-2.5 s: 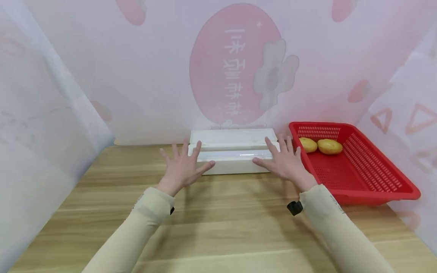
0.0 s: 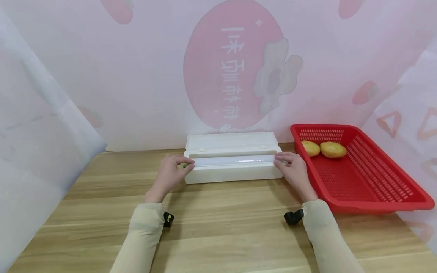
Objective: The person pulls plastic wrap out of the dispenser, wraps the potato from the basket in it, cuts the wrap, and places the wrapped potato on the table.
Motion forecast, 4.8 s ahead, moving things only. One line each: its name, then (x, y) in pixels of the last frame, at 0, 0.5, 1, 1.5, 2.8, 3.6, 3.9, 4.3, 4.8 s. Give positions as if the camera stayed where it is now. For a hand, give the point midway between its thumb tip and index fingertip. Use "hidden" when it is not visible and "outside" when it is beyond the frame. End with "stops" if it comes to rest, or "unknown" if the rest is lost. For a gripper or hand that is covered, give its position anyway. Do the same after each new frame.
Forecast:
left hand: (187, 164) (187, 163) (187, 161) (187, 161) (187, 159) (185, 156) stops
right hand: (265, 159) (265, 159) (265, 158) (266, 157) (268, 154) (271, 151) stops

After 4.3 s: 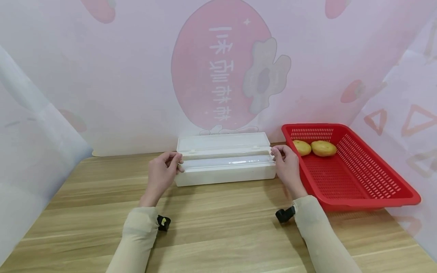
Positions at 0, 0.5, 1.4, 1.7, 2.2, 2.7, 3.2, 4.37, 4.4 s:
right hand: (264, 149) (262, 150) (259, 151) (259, 151) (259, 151) (259, 147) (261, 143) (265, 138) (265, 138)

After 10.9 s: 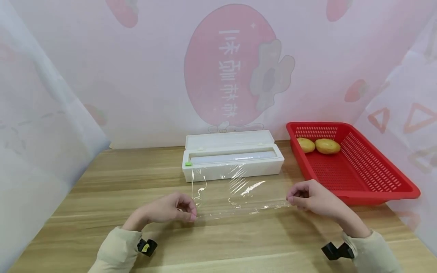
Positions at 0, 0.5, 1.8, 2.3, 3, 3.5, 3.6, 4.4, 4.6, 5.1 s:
left hand: (187, 218) (179, 204) (189, 214) (188, 207) (187, 217) stops
right hand: (279, 200) (269, 202) (275, 216) (275, 219) (275, 218) (276, 216) (276, 216) (275, 204) (278, 190) (323, 122)

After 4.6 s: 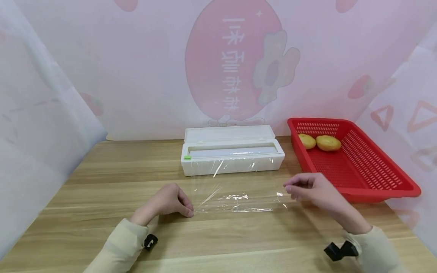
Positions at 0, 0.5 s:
right hand: (278, 186) (327, 118)

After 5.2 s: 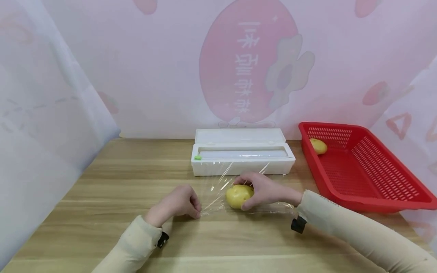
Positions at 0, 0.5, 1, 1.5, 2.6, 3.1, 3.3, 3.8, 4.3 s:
left hand: (191, 213) (198, 205) (207, 206) (205, 210) (201, 211) (199, 212) (198, 212) (198, 214) (196, 221)

